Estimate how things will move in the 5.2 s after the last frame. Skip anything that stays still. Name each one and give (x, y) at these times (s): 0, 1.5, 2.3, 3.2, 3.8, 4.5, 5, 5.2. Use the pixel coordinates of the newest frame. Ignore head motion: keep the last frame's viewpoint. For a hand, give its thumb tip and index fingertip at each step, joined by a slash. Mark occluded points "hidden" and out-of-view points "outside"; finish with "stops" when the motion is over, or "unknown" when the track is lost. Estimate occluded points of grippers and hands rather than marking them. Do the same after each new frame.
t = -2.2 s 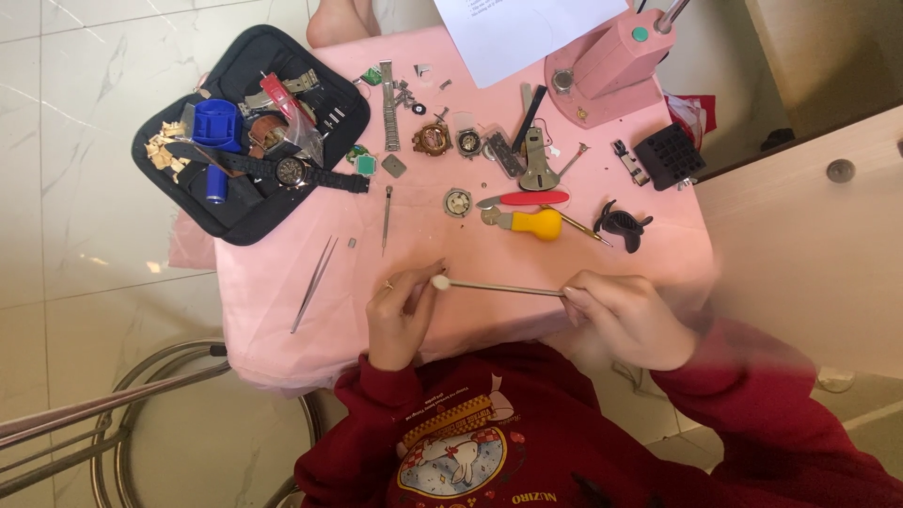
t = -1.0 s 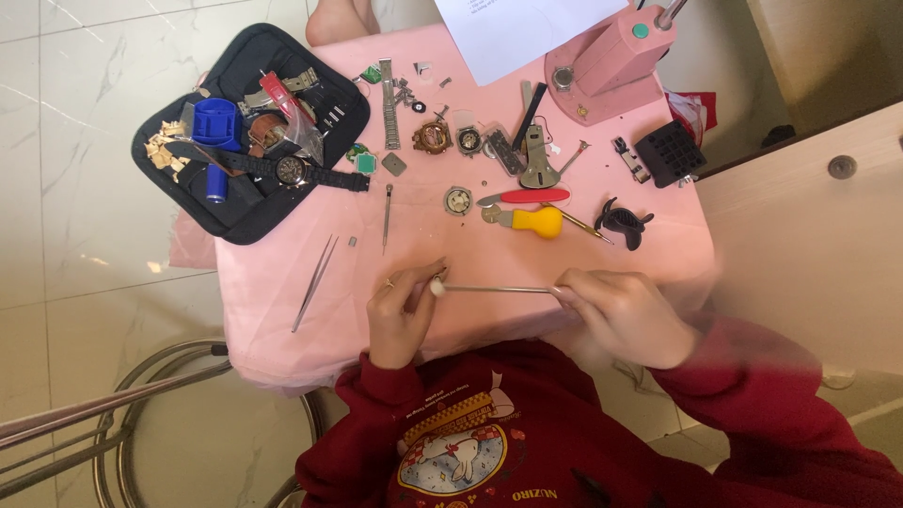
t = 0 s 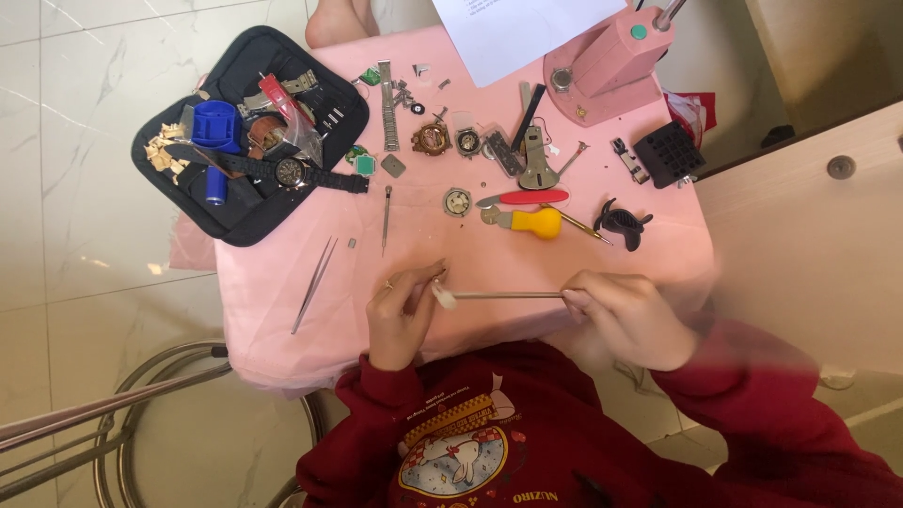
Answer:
small watchmaker's hammer with white tip: (501, 295) (497, 278) (496, 290) (501, 308) (487, 238) (446, 253) (439, 250) (439, 250)
right hand: (566, 287)/(572, 309) (560, 288)/(571, 327) (561, 292)/(576, 329) (563, 294)/(578, 330) (536, 256)/(529, 282) (475, 258)/(479, 255) (419, 287)/(422, 259) (423, 278)/(426, 271)

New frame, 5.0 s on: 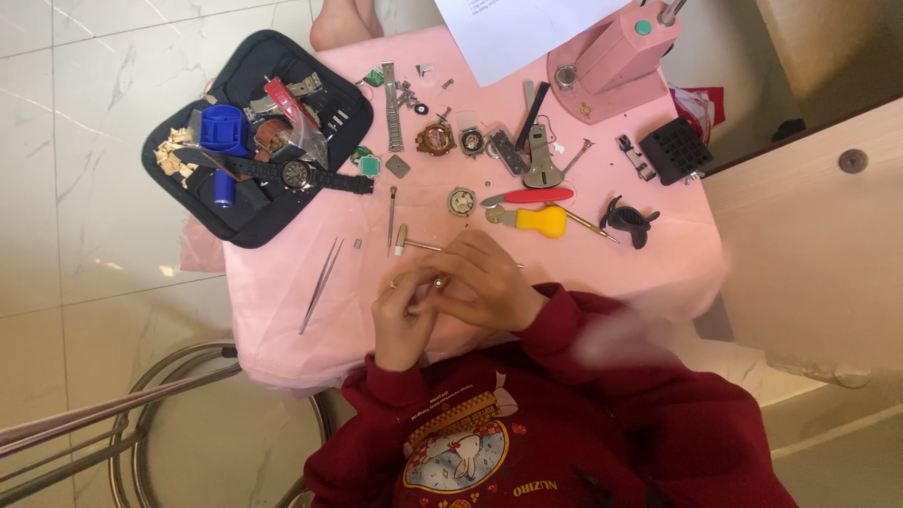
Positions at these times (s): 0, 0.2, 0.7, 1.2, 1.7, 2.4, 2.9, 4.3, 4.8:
metal pin punch: (437, 284) (442, 279) (452, 274) (455, 274) (467, 278) (467, 275) (467, 267) (470, 270) (462, 277)
right hand: (424, 287)/(426, 260) (427, 279)/(431, 272) (435, 276)/(436, 273) (437, 274)/(438, 271) (449, 275)/(449, 276) (451, 271)/(451, 276) (452, 261)/(449, 274) (452, 267)/(449, 270) (476, 269)/(487, 252)

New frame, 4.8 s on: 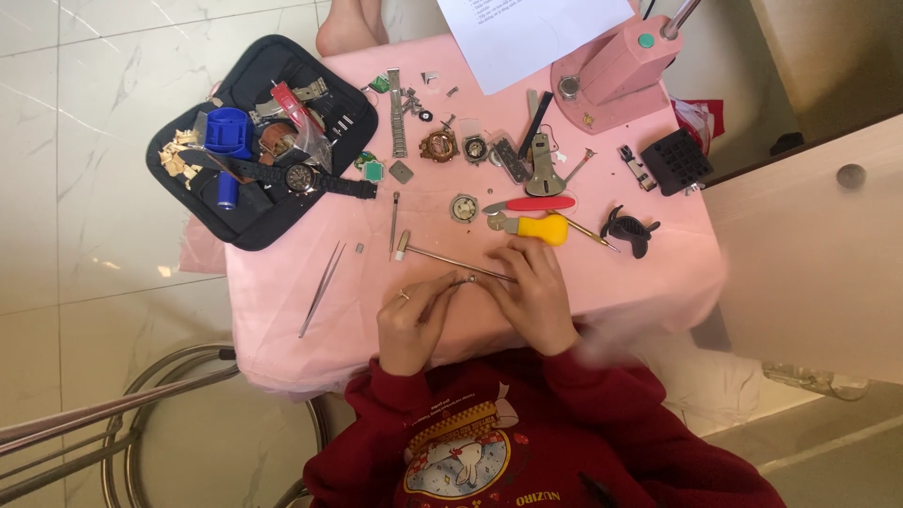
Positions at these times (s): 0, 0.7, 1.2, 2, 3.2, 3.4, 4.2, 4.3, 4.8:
small watchmaker's hammer with white tip: (456, 262) (493, 254) (538, 275) (527, 282) (523, 294) (529, 294) (524, 298) (535, 298) (546, 301)
right hand: (478, 272)/(489, 256) (527, 269)/(523, 270) (580, 283)/(571, 299) (569, 289)/(562, 296) (570, 299)/(562, 297) (569, 298)/(563, 298) (572, 298)/(564, 302) stops

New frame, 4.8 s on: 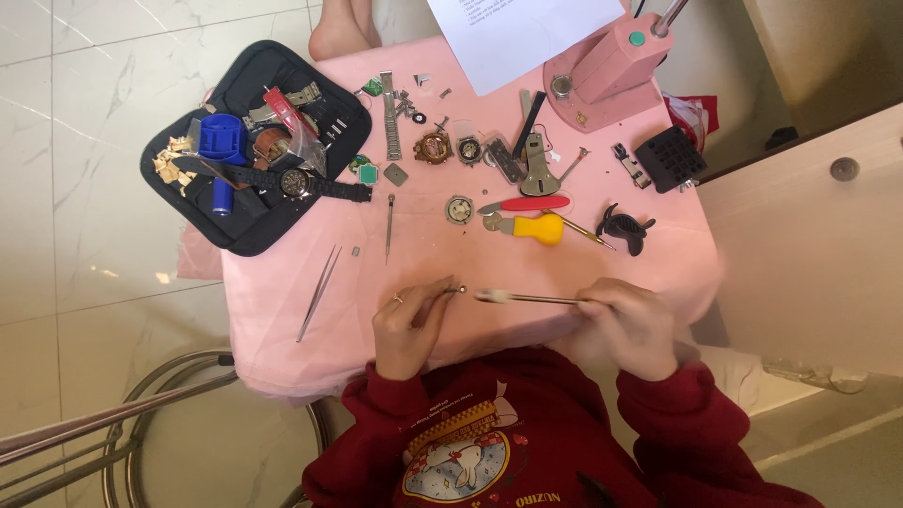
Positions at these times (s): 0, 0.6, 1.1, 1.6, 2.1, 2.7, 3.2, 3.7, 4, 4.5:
small watchmaker's hammer with white tip: (542, 299) (550, 293) (521, 295) (525, 298) (552, 287) (522, 294) (540, 292) (485, 254) (462, 250) (461, 261)
right hand: (572, 300)/(564, 300) (573, 297)/(565, 301) (570, 300)/(561, 304) (570, 302)/(563, 307) (576, 298)/(568, 302) (567, 301)/(559, 304) (573, 294)/(566, 302) (524, 262)/(517, 271) (492, 257)/(492, 257) (458, 290)/(454, 271)

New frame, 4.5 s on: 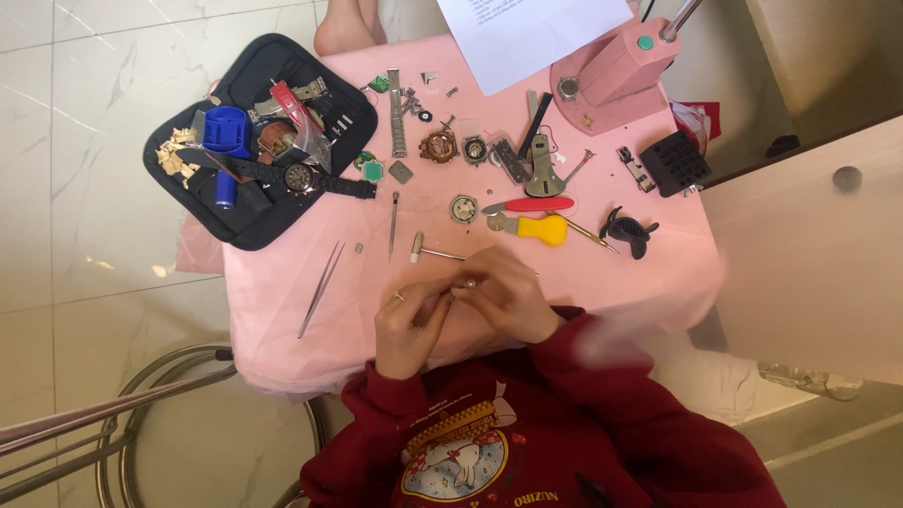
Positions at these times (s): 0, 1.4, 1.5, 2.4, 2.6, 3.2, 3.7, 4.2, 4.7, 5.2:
metal pin punch: (464, 285) (475, 280) (475, 280) (475, 280) (477, 280) (477, 280) (477, 280) (478, 285) (504, 294) (486, 314)
left hand: (450, 296)/(450, 286) (447, 295)/(446, 290) (448, 295)/(445, 288) (439, 337)/(401, 286) (441, 337)/(401, 286) (442, 336)/(402, 285) (442, 336)/(402, 285) (427, 321)/(406, 290) (409, 280)/(422, 274) (424, 288)/(430, 277)
right hand: (463, 290)/(459, 271) (458, 286)/(459, 283) (457, 284)/(457, 282) (460, 289)/(460, 278) (460, 289)/(460, 278) (461, 288)/(461, 279) (460, 289)/(462, 280) (461, 290)/(463, 282) (480, 285)/(476, 283) (453, 300)/(458, 294)

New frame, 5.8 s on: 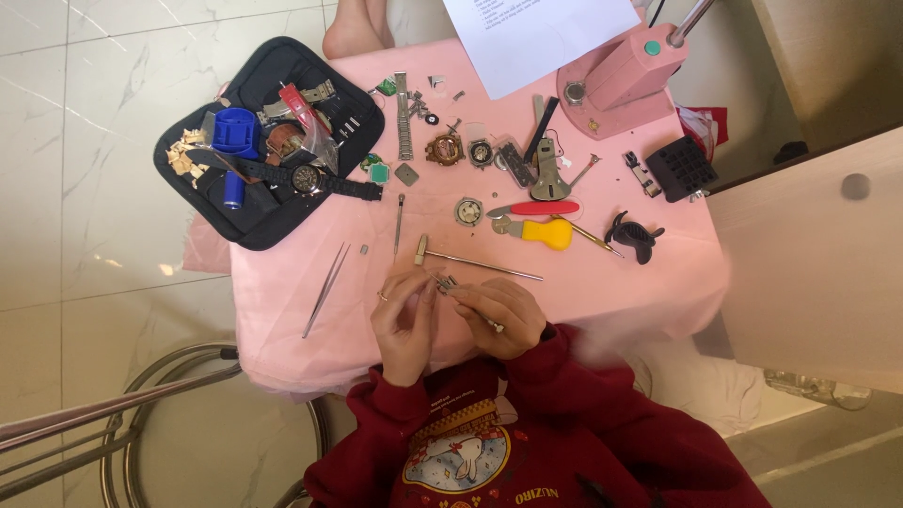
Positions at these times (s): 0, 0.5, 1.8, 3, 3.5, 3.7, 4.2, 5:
metal pin punch: (485, 319) (487, 316) (484, 318) (483, 314) (493, 294) (490, 292) (474, 286) (470, 284)
short metal watch band segment: (446, 284) (445, 284) (445, 284) (445, 276) (446, 286) (444, 288) (420, 305) (421, 308)
left hand: (436, 284)/(437, 271) (438, 282)/(439, 271) (430, 282)/(435, 270) (441, 288)/(441, 275) (414, 291)/(426, 300) (401, 288)/(414, 309) (402, 289)/(419, 313) (410, 288)/(424, 311)
right hand: (452, 301)/(456, 295) (454, 298)/(456, 291) (453, 298)/(455, 292) (449, 290)/(451, 285) (468, 286)/(465, 283) (475, 289)/(456, 282) (463, 284)/(442, 294) (460, 283)/(442, 297)

